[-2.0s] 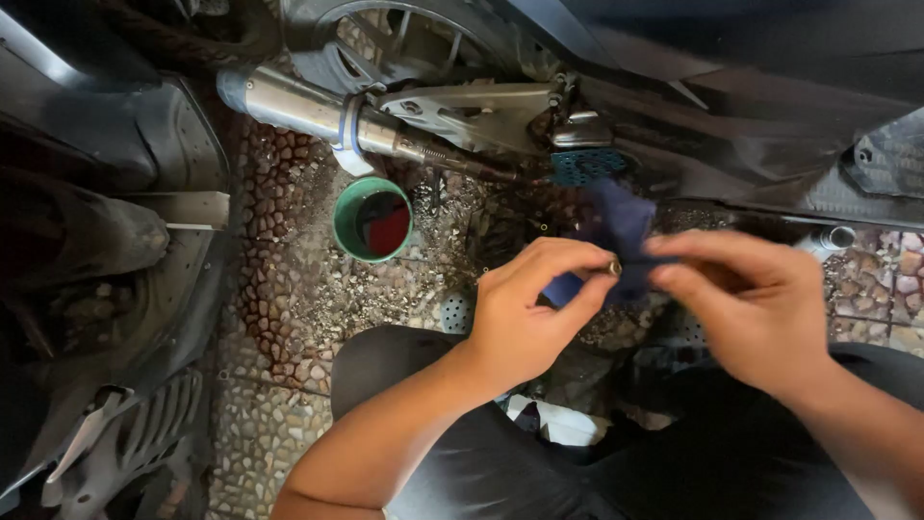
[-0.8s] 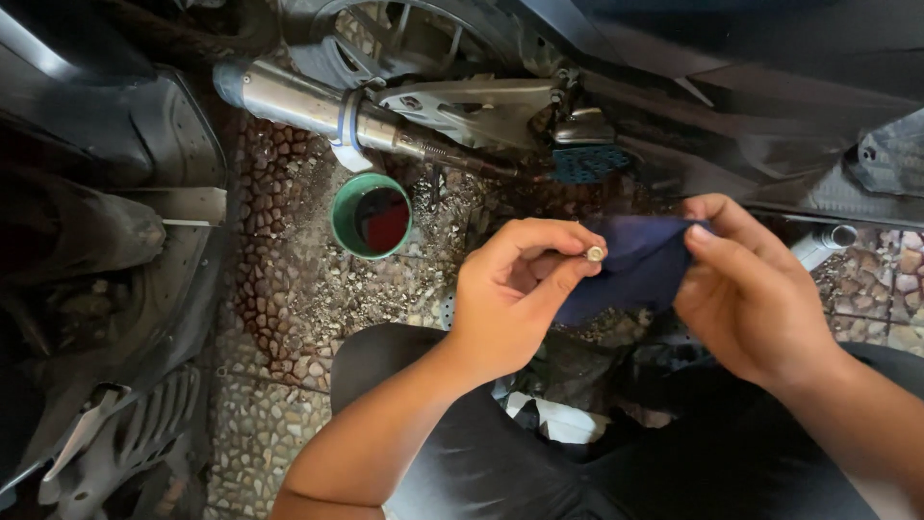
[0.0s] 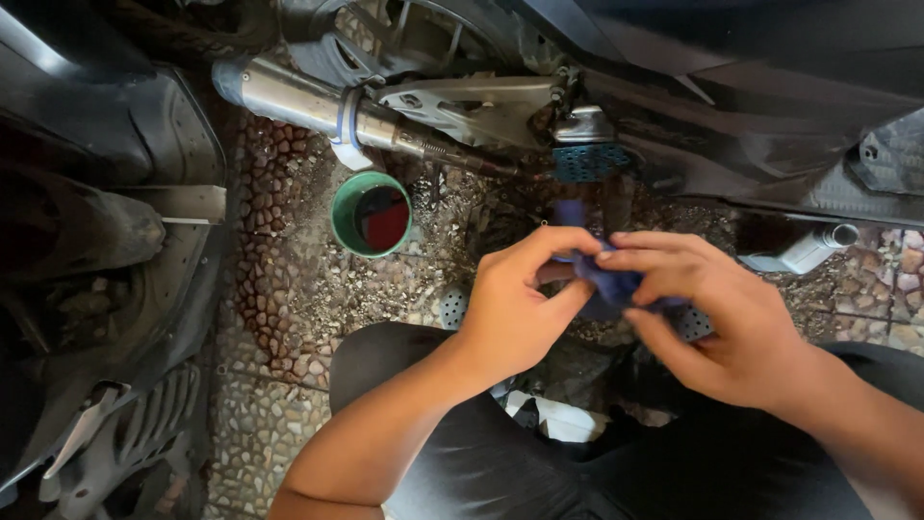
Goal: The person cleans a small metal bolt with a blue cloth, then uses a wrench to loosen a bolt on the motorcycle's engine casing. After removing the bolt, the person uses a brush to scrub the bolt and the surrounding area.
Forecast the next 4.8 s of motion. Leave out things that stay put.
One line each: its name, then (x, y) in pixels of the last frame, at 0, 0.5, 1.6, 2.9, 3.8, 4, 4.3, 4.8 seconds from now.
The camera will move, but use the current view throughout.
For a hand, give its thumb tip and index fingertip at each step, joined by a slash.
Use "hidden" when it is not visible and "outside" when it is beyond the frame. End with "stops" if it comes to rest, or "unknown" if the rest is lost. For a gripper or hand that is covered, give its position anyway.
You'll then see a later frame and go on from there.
blue cloth: (606, 277) (590, 258) (605, 256) (621, 270) (655, 237) (657, 230) (615, 250) (605, 269)
left hand: (593, 278)/(596, 246) (598, 299)/(606, 278) (627, 286)/(640, 252) (618, 280)/(621, 261) (589, 248)/(595, 230) (587, 246)/(598, 230) (595, 253)/(600, 238) (603, 272)/(611, 261)
right hand: (633, 315)/(643, 296) (630, 293)/(638, 259) (654, 258)/(651, 252) (660, 246)/(633, 248) (736, 210)/(732, 193) (726, 210)/(718, 196) (646, 259)/(645, 243) (640, 271)/(638, 260)

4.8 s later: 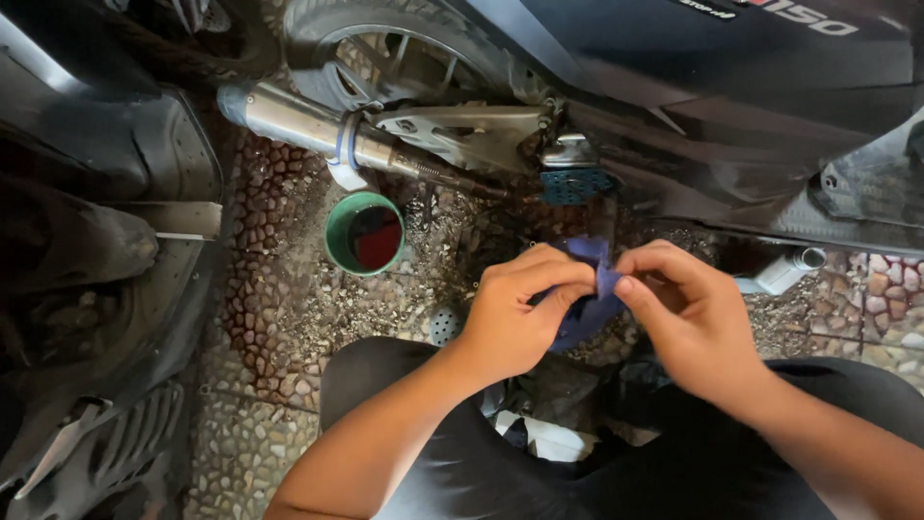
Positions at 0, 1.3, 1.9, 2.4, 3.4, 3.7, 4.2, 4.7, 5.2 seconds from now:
blue cloth: (589, 286) (613, 278) (587, 317) (569, 344) stops
small metal bolt: hidden (564, 231) (586, 265) hidden hidden hidden hidden hidden hidden
silver wrench: hidden hidden hidden (563, 262) (563, 262) (563, 262) (563, 262) (572, 273) (559, 307)
left hand: (586, 288)/(593, 278) (542, 232)/(554, 206) (575, 262)/(571, 224) (506, 221)/(515, 203) (479, 192)/(481, 181) (479, 185)/(481, 173) (486, 190)/(488, 178) (502, 189)/(507, 176) (505, 181)/(507, 171)
right hand: (621, 288)/(618, 277) (646, 236)/(631, 234) (591, 277)/(591, 267) (543, 313)/(550, 313) (582, 287)/(586, 274) (581, 291)/(586, 269) (583, 283)/(591, 263) (568, 301)/(581, 269) (558, 302)/(583, 288)

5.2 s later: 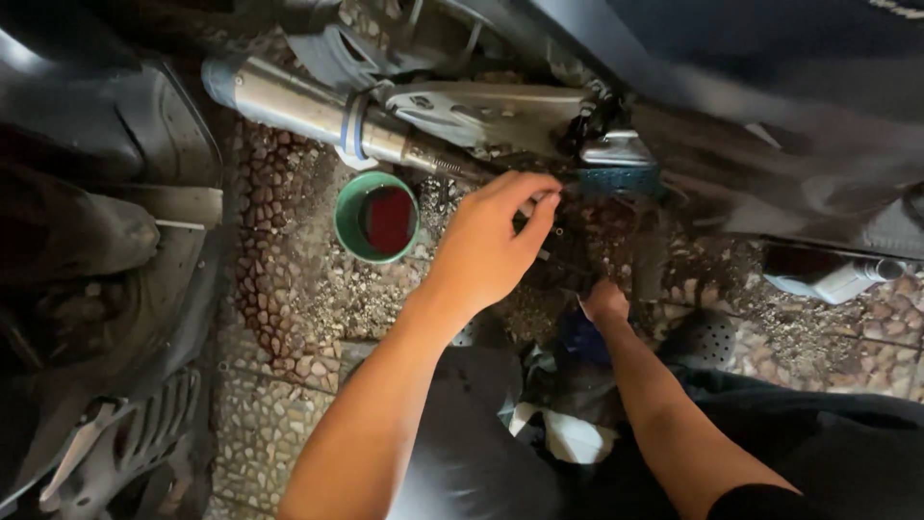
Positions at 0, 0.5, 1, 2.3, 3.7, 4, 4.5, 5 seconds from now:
silver wrench: (583, 305) (586, 308) (599, 318) (684, 294) (725, 253) (715, 260) (736, 268) (701, 244)
gray folding passenger footpeg: (648, 260) (648, 260) (648, 260) (648, 260) (677, 264) (672, 241) (698, 252) (698, 252)
left hand: (555, 203)/(557, 188) (582, 227)/(583, 213) (549, 244)/(568, 217) (679, 326)/(708, 252) (642, 276)/(653, 259) (648, 265)/(640, 229) (567, 134)/(523, 109) (651, 240)/(658, 190)
right hand: (580, 292)/(606, 278) (604, 305)/(620, 306) (648, 303)/(637, 329) (704, 292)/(712, 281) (722, 249)/(735, 248) (708, 257)/(719, 253) (722, 273)/(715, 267) (684, 266)/(686, 263)

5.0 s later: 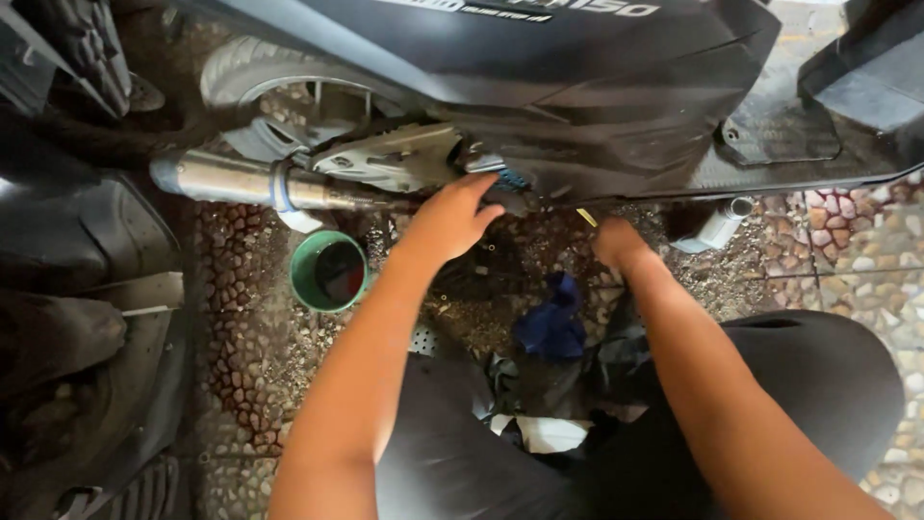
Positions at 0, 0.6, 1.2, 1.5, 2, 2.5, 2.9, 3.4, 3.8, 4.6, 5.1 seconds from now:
silver wrench: (588, 218) (593, 217) (577, 220) (578, 222) (579, 226) (580, 230) (573, 240) (575, 230) hidden hidden hidden
left hand: (505, 212)/(499, 176) (502, 196)/(502, 175) (499, 198)/(500, 180) (495, 197)/(495, 179) (493, 199)/(491, 180) (491, 218)/(476, 198) (477, 208)/(490, 188) (477, 209)/(484, 198) (474, 214)/(475, 205) (472, 216)/(486, 191) (472, 214)/(484, 190)
right hand: (597, 244)/(600, 242) (585, 223)/(584, 221) (574, 216)/(571, 226) (573, 219)/(570, 224) (591, 214)/(598, 199) (583, 228)/(587, 225) (566, 245)/(563, 259) (568, 231)/(570, 233) (573, 235)/(575, 237) (572, 204)/(567, 198) (564, 206)/(564, 197)

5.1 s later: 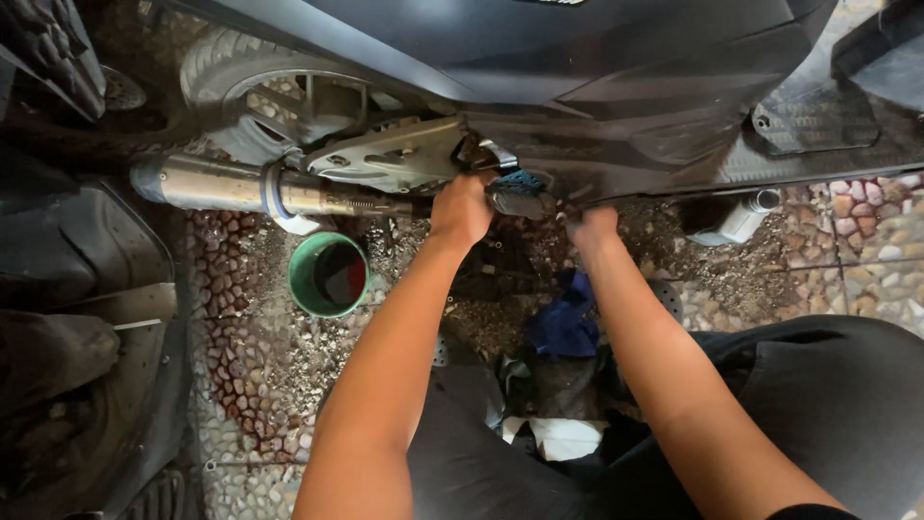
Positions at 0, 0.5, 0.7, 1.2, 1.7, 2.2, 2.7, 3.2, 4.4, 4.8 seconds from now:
silver wrench: hidden hidden hidden hidden hidden hidden (550, 230) (566, 216) hidden hidden
right hand: (581, 187)/(581, 177) (576, 209)/(577, 203) (580, 210)/(580, 197) (583, 209)/(590, 200) (585, 207)/(593, 185) (570, 217)/(572, 217) (547, 231)/(548, 215) (565, 221)/(565, 214) (589, 205)/(596, 198) (603, 214)/(626, 197)

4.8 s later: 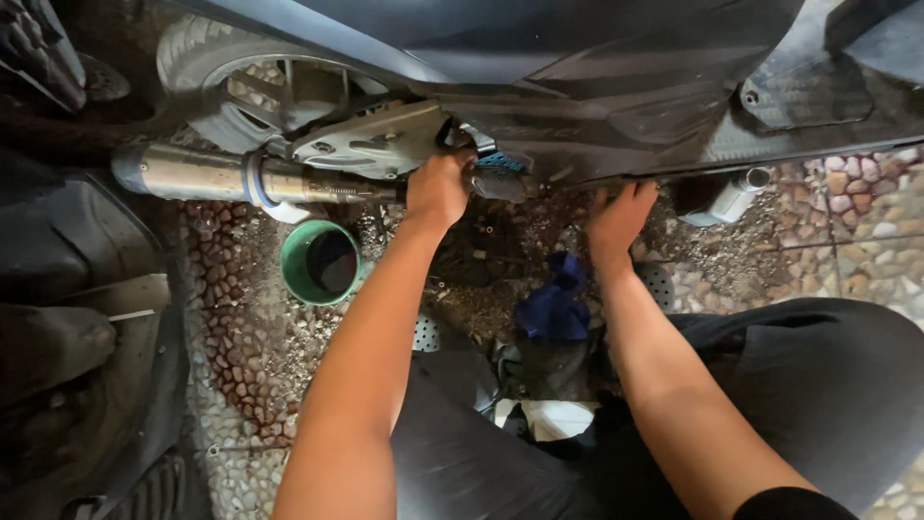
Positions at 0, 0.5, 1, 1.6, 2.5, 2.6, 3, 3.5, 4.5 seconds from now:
silver wrench: hidden (559, 198) (547, 194) (542, 198) (533, 204) (533, 201) (525, 207) (529, 206) (537, 204)
right hand: (601, 192)/(624, 174) (559, 204)/(553, 204) (550, 193)/(543, 196) (568, 198)/(573, 184) (552, 188)/(539, 202) (550, 185)/(534, 193) (535, 180)/(529, 187) (571, 192)/(577, 190) (552, 188)/(537, 204)

